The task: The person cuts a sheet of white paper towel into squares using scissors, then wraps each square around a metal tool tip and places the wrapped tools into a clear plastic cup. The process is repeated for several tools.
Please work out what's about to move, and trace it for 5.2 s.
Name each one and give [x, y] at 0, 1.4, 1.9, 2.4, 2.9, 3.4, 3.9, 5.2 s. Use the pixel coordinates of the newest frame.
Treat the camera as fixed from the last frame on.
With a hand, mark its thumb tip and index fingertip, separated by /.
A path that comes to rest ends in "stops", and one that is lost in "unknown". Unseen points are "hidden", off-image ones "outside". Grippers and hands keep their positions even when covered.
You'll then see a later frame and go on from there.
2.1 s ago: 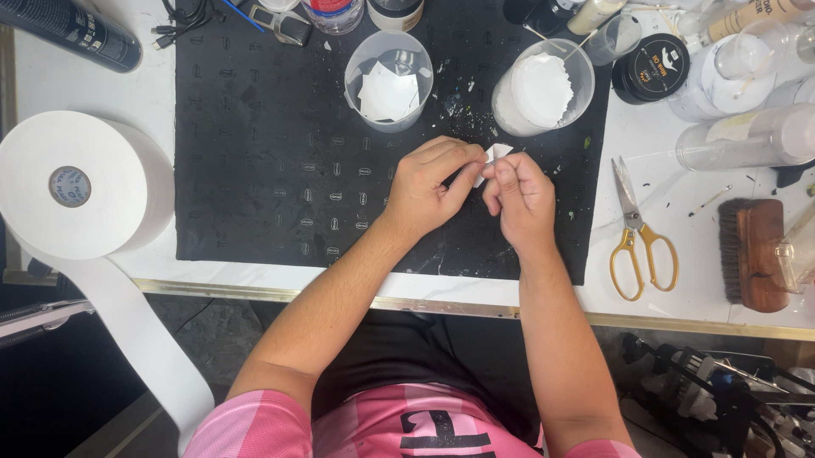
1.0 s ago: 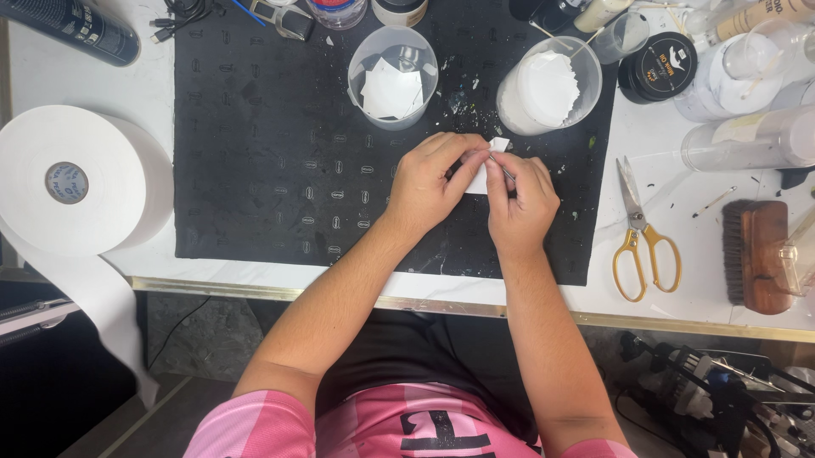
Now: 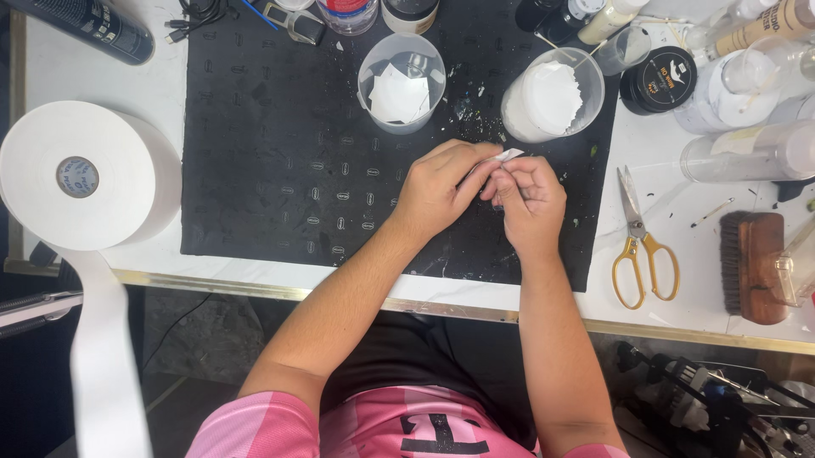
thin metal tool: hidden [518, 163] [518, 160] [518, 164] [487, 161] stops
white paper square: hidden hidden hidden [482, 151] [475, 157] [478, 168] [480, 163] [485, 162]
left hand: [493, 164]/[495, 147] [522, 93]/[524, 75] [522, 69]/[523, 69] [480, 155]/[470, 136] [470, 157]/[473, 140] [471, 157]/[475, 137] [468, 152]/[468, 144] [476, 162]/[477, 153]
right hand: [501, 174]/[503, 170] [520, 168]/[514, 162] [520, 166]/[515, 160] [521, 167]/[513, 162] [485, 168]/[488, 150] [486, 165]/[489, 155] [483, 167]/[488, 159] [503, 159]/[485, 181]

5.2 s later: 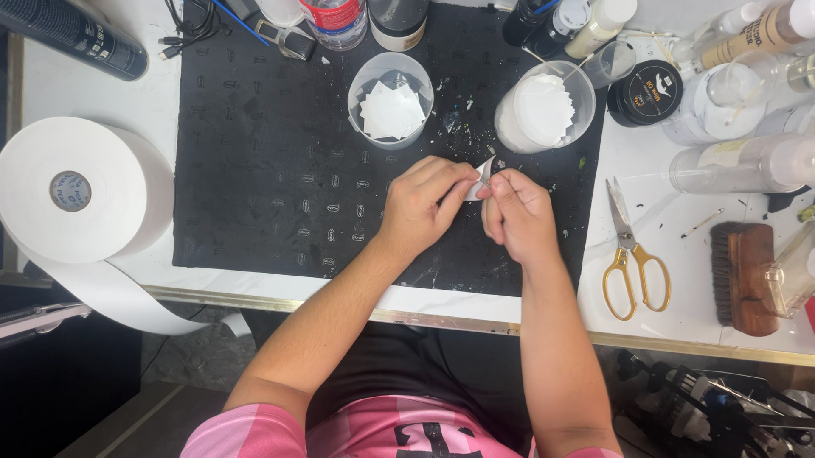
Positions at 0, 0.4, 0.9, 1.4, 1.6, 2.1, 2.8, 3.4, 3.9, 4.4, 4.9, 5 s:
thin metal tool: [485, 182] [480, 182] [477, 181] [470, 174] [465, 176] [473, 168] [474, 161] [466, 192] [459, 217] [418, 215] [421, 192] [415, 193]
white paper square: [480, 179] [486, 173] [489, 168] [481, 157] [476, 162] [436, 158] [404, 127] [379, 103] stops
white paper square: hidden hidden hidden hidden hidden hidden hidden hidden [487, 129] [398, 190] [400, 197] [400, 199]
left hand: [471, 180]/[472, 171] [471, 178]/[472, 169] [465, 176]/[467, 169] [456, 171]/[455, 162] [456, 170]/[451, 149] [403, 154]/[397, 135] [496, 85]/[493, 62] [522, 79]/[523, 76] [468, 129]/[455, 131] [387, 180]/[387, 168] [393, 188]/[388, 177] [394, 190]/[387, 174]
right hand: [499, 176]/[482, 197] [485, 186]/[481, 185] [494, 175]/[480, 193] [482, 167]/[475, 187] [482, 172]/[469, 188] [483, 176]/[473, 188] [472, 173]/[470, 179] [475, 178]/[480, 156] [479, 173]/[481, 176] [423, 223]/[426, 216] [420, 200]/[422, 187] [414, 199]/[416, 185]

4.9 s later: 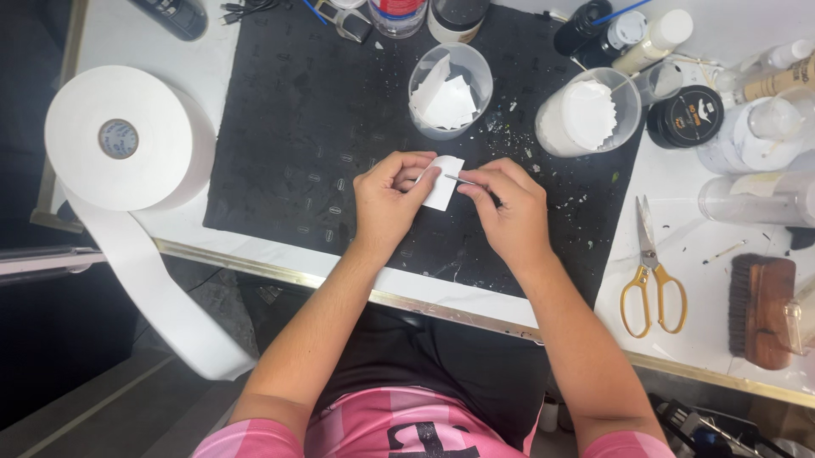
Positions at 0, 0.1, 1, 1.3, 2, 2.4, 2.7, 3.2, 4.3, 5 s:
thin metal tool: [461, 181] [455, 180] [452, 175] [457, 178] [485, 186] [478, 166] [494, 154] [490, 155] [471, 150] [473, 150]
clear plastic cup: [450, 90] [450, 90] [450, 90] [450, 90] [450, 90] [450, 90] [450, 90] [450, 90] [440, 81] [444, 72]
white paper square: [441, 182] [441, 184] [449, 184] [457, 179] [465, 166] [452, 181] [453, 187] [466, 182] hidden hidden
left hand: [435, 172]/[432, 161] [436, 174]/[431, 157] [438, 171]/[438, 161] [448, 171]/[450, 161] [451, 177]/[455, 162] [439, 168]/[424, 145] [444, 172]/[429, 149] [455, 170]/[451, 160] [412, 99]/[402, 79] [431, 77]/[411, 59]
right hand: [461, 187]/[466, 175] [456, 186]/[460, 171] [458, 181]/[459, 173] [459, 181]/[456, 181] [467, 179]/[466, 171] [487, 170]/[474, 173] [500, 163]/[490, 163] [489, 169]/[497, 164] [474, 161]/[476, 158] [476, 160]/[479, 159]

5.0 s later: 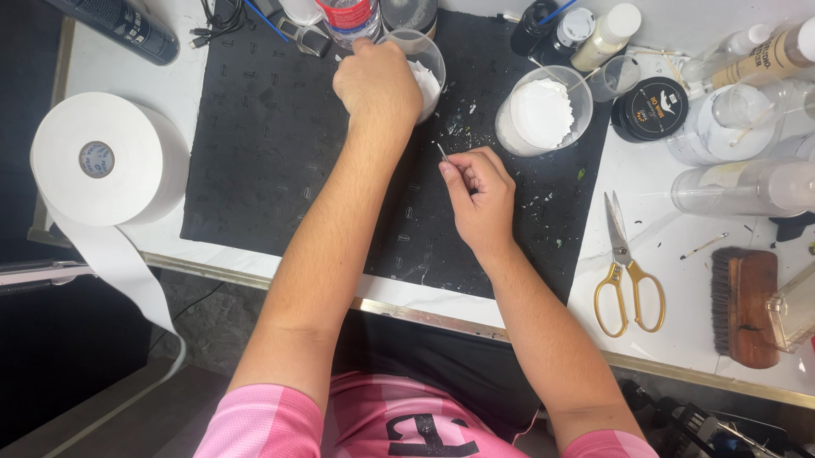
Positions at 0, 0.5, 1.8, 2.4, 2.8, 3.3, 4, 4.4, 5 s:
thin metal tool: [443, 153] [448, 157] hidden [444, 189] [435, 177] [433, 176] [429, 174] [430, 174] [431, 167]
white paper square: hidden hidden hidden [405, 189] [420, 179] [421, 178] [420, 175] [424, 172] [393, 113]
left hand: [398, 82]/[378, 66] [399, 81]/[385, 74] [566, 89]/[567, 74] [401, 177]/[402, 160] [410, 174]/[409, 154] [407, 169]/[406, 153] [407, 170]/[406, 159] [411, 171]/[413, 160] [375, 107]/[353, 96]
right hand: [444, 162]/[447, 161] [444, 161]/[447, 161] [467, 165]/[472, 151] [435, 187]/[439, 181] [431, 180]/[434, 174] [429, 178]/[433, 171] [429, 175]/[429, 179] [439, 170]/[431, 189] [442, 176]/[433, 183]

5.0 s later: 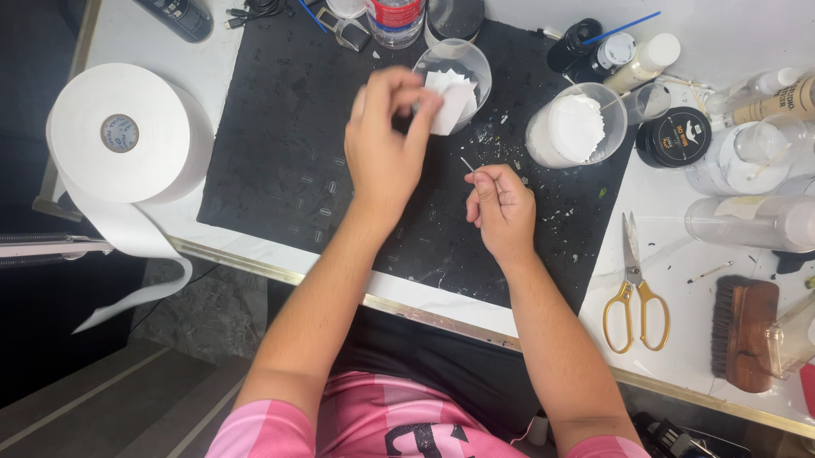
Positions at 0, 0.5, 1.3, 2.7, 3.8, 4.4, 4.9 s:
thin metal tool: [469, 165] [470, 165] hidden [496, 168] hidden [485, 164] [485, 167]
white paper square: hidden hidden hidden [476, 171] [476, 165] [453, 100] [452, 64]
left hand: [432, 100]/[412, 85] [487, 62]/[497, 41] [597, 105]/[592, 93] [474, 161]/[475, 150] [468, 160]/[469, 148] [435, 85]/[433, 75] [471, 58]/[462, 37]
right hand: [479, 175]/[468, 181] [478, 171]/[468, 177] [490, 175]/[494, 164] [484, 172]/[491, 181] [491, 161]/[486, 173] [488, 165]/[489, 171] [480, 162]/[486, 169]

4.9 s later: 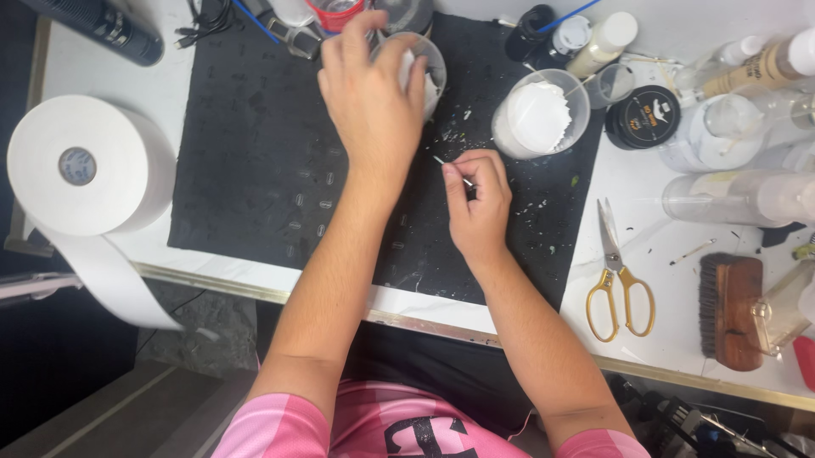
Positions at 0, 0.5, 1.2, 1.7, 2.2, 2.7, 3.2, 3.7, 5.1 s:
thin metal tool: [455, 172] [439, 161] [482, 174] [469, 170] [476, 176] [481, 180] [477, 182] [465, 172] [462, 173]
white paper square: hidden hidden [445, 166] [445, 169] [443, 169] [455, 163] [447, 171] [408, 104] hidden
left hand: [425, 65]/[413, 45] [532, 89]/[530, 79] [446, 154]/[446, 137] [447, 164]/[444, 148] [445, 157]/[444, 146] [452, 165]/[449, 157] [448, 161]/[446, 149] [392, 99]/[389, 84] [395, 91]/[389, 73]
right hand: [450, 167]/[456, 173] [441, 175]/[445, 169] [472, 163]/[478, 168] [463, 165]/[468, 170] [462, 165]/[466, 170] [465, 163]/[472, 172] [463, 166]/[468, 175] stops

